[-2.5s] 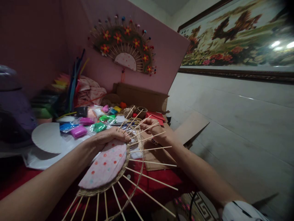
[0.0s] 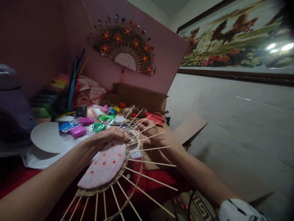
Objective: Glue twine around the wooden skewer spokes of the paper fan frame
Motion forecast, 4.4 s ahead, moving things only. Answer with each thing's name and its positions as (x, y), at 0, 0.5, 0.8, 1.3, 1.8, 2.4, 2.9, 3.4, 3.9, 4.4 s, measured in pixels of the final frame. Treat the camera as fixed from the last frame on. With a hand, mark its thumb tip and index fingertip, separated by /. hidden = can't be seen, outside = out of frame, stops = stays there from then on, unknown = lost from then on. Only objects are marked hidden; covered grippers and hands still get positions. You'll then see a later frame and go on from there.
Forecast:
floral patterned hot glue gun: (155, 140) (155, 140) (155, 140) (155, 140) (159, 140) (194, 125) (166, 134) (155, 134) stops
braided jute twine: (137, 126) (137, 126) (136, 126) (137, 129) (137, 131) (138, 132) (139, 133) stops
right hand: (137, 121)/(136, 122) (136, 125)/(138, 123) (135, 129)/(136, 124) (144, 130)/(144, 129) (162, 149)/(161, 141) (184, 132)/(184, 131) (162, 140)/(159, 144) (148, 137)/(153, 148) (148, 137)/(155, 147) (148, 138)/(155, 147)

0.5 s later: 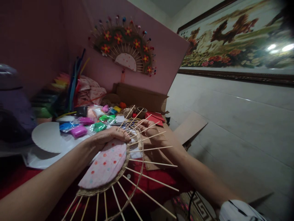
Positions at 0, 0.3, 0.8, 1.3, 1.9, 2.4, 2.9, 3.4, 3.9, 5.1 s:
floral patterned hot glue gun: (156, 141) (156, 141) (156, 141) (159, 140) (195, 126) (166, 134) (156, 134) stops
braided jute twine: (137, 126) (137, 126) (138, 129) (138, 131) (139, 132) (139, 133) stops
right hand: (136, 125)/(138, 123) (136, 129)/(136, 124) (145, 130)/(144, 129) (163, 149)/(161, 141) (184, 132)/(185, 131) (163, 141)/(159, 144) (149, 137)/(153, 148) (148, 137)/(155, 147) stops

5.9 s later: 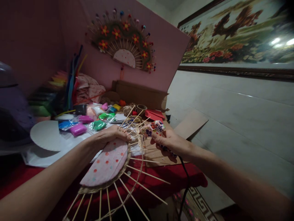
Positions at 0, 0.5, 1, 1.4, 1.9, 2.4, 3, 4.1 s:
floral patterned hot glue gun: (156, 130) (157, 130) (157, 130) (180, 117) (162, 137) (164, 136) stops
right hand: (150, 132)/(152, 143) (152, 131)/(154, 142) (152, 131)/(154, 142) (175, 118)/(172, 124) (164, 135)/(163, 131) (156, 123)/(151, 120) (145, 132)/(144, 131) (138, 130)/(140, 130)

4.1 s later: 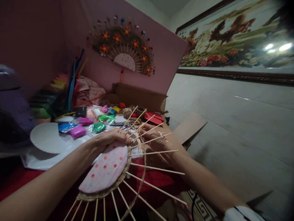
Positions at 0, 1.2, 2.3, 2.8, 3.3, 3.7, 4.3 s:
braided jute twine: (139, 133) (139, 134) (142, 111) (143, 112) (131, 122) (127, 125) (132, 124)
left hand: (132, 142)/(131, 143) (132, 142)/(130, 143) (131, 141)/(126, 143) (129, 142)/(122, 143) (129, 143)/(128, 145) (129, 142)/(127, 143) (128, 142)/(123, 144)
right hand: (138, 132)/(140, 132) (138, 138)/(139, 134) (146, 113)/(145, 112) (144, 107)/(145, 106) (128, 122)/(129, 120) (121, 124)/(122, 122) (132, 126)/(127, 120)

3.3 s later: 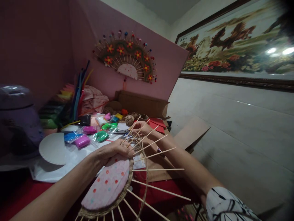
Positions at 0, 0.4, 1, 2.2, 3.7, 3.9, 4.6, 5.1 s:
floral patterned hot glue gun: (160, 151) (160, 151) (160, 151) (165, 149) (151, 137) stops
braided jute twine: (134, 132) (130, 134) (135, 134) (137, 138) (139, 144) stops
right hand: (131, 131)/(132, 130) (124, 134)/(125, 132) (134, 136)/(130, 129) (166, 150)/(165, 148) (147, 148)/(154, 148) (146, 146)/(151, 148) stops

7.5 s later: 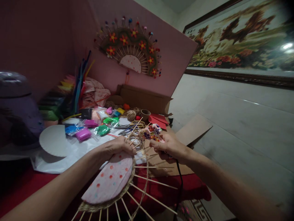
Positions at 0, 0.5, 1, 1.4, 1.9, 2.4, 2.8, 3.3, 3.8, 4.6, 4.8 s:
floral patterned hot glue gun: (154, 133) (154, 133) (155, 132) (156, 131) (178, 119) (168, 142) stops
right hand: (149, 140)/(153, 144) (150, 139)/(154, 144) (149, 138)/(155, 143) (150, 137)/(154, 141) (173, 126)/(170, 130) (171, 146)/(170, 141) (152, 136)/(149, 130) (140, 136)/(140, 132) (138, 133)/(139, 133) (135, 134)/(136, 133) (136, 133)/(136, 133)

